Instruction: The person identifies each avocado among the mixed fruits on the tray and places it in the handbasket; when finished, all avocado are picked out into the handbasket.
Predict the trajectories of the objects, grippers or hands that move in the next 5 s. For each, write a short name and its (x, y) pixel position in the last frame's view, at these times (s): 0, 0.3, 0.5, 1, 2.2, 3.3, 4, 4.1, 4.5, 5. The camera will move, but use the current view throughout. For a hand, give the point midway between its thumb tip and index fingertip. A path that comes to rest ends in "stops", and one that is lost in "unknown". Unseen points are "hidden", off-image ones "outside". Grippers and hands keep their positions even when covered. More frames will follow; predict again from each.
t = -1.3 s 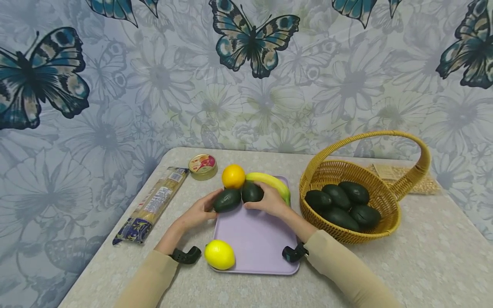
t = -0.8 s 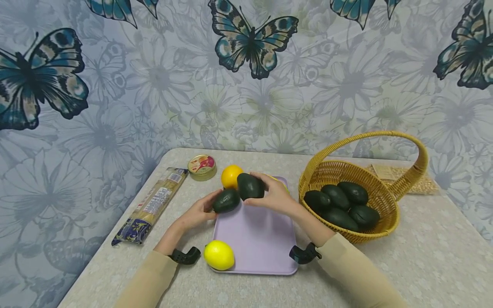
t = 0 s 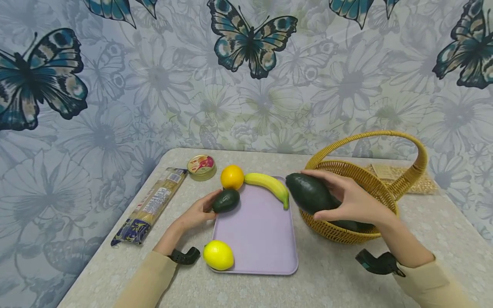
dark green avocado: (310, 193) (345, 192) (360, 190) (374, 194) stops
right hand: (302, 193) (337, 191) (352, 189) (363, 193) (363, 191) (361, 189) (350, 170) (333, 172) (252, 178) (223, 190)

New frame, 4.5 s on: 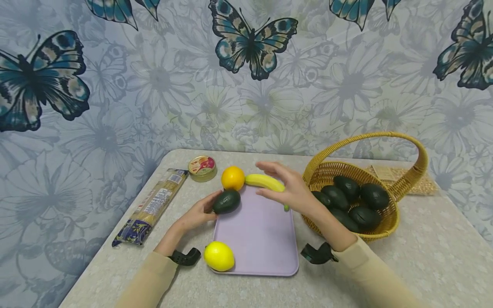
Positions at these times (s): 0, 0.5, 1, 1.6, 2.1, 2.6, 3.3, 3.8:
dark green avocado: (226, 202) (226, 202) (226, 202) (225, 204) (230, 191) (282, 200) (356, 187) (355, 191)
right hand: (252, 179) (224, 191) (221, 198) (222, 204) (228, 192) (281, 199) (354, 188) (350, 191)

